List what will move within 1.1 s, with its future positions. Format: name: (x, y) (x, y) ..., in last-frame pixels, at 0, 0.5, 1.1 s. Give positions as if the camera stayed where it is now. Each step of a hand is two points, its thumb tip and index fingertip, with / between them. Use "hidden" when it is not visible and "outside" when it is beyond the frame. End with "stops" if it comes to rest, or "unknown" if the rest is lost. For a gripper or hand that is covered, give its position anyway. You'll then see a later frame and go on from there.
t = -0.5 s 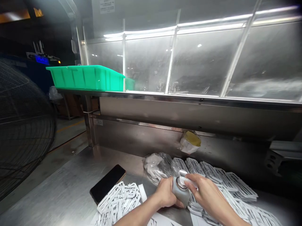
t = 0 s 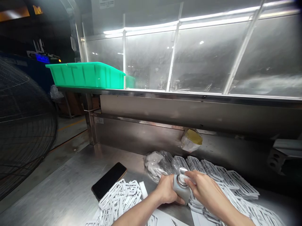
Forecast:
small white wiping cloth: (183, 178) (181, 176) (199, 187)
right hand: (188, 178)/(186, 176) (182, 176)/(184, 174) (196, 185)/(198, 183)

